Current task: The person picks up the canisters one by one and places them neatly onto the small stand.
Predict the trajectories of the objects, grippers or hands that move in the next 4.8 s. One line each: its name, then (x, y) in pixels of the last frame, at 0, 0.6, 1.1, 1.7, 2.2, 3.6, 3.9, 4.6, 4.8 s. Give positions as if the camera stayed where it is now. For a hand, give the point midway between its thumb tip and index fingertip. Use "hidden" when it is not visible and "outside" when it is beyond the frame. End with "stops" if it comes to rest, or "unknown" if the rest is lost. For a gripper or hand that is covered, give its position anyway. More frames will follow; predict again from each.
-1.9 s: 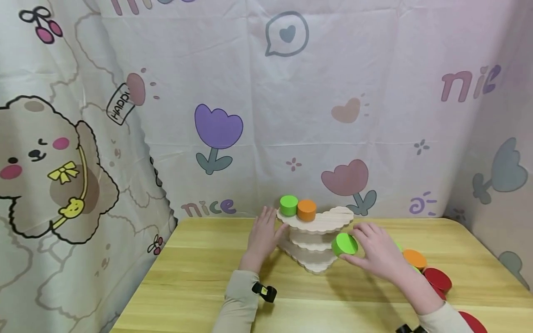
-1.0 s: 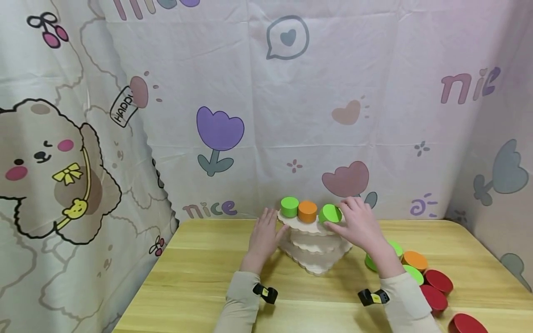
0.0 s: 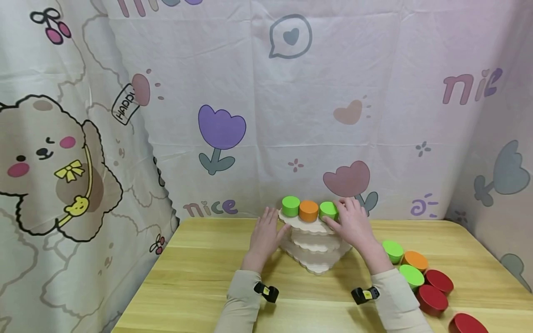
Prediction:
green round canister: (374, 262) (374, 262) (374, 262) (374, 262) (374, 262) (375, 255) (374, 248) (374, 242) (373, 241)
right hand: (325, 212) (324, 212) (329, 208) (351, 223) (362, 241) (370, 258) (368, 252) (367, 245) (367, 243)

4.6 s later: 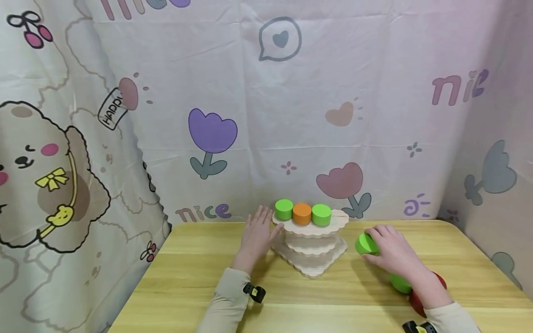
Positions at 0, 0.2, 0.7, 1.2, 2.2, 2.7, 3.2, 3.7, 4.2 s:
green round canister: (367, 244) (366, 243) (358, 230) (347, 215) (339, 210) stops
right hand: (361, 246) (361, 245) (353, 230) (341, 216) (335, 210) (334, 211) (336, 210) (355, 215) (369, 236)

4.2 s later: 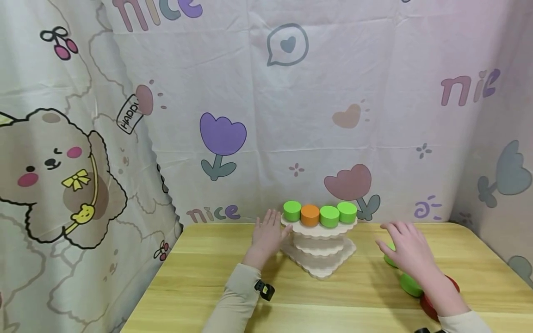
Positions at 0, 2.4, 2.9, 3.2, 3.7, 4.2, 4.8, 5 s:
red round canister: hidden hidden hidden (445, 323) (419, 316) (387, 304) (346, 286) (338, 280)

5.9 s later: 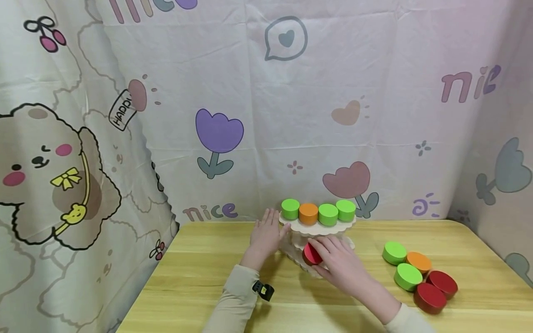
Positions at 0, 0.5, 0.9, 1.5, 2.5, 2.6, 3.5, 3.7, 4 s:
red round canister: (313, 253) (313, 252) (312, 250) (309, 246) stops
right hand: (307, 256) (307, 256) (306, 255) (303, 252) (299, 248) (298, 249) (325, 262) (337, 265) (351, 267)

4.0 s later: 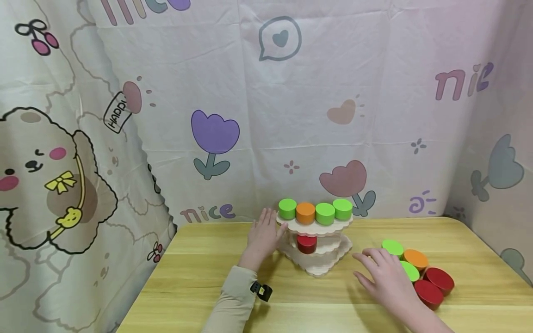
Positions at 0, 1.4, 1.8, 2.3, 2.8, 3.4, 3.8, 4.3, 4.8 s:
red round canister: (429, 294) (427, 293) (426, 294) (419, 298) (400, 297) (371, 280) (353, 267) (337, 253) (331, 249)
right hand: (348, 266) (420, 295) (422, 298) (413, 303) (392, 304) (364, 284) (348, 269) (333, 256) (327, 252)

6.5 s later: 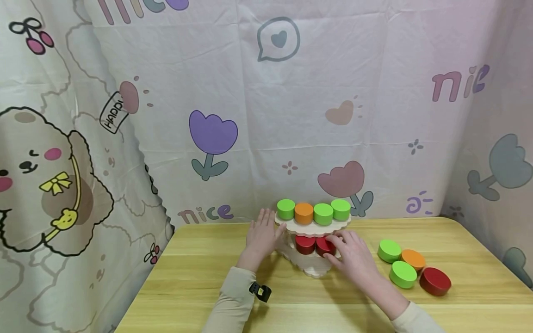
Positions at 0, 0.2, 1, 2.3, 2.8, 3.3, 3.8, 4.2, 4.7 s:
green round canister: (403, 274) (403, 274) (403, 274) (403, 274) (403, 274) (403, 274) (402, 273) (399, 275) (382, 274)
right hand: (322, 250) (322, 250) (320, 250) (367, 264) (391, 266) (397, 271) (397, 273) (393, 278) (375, 277)

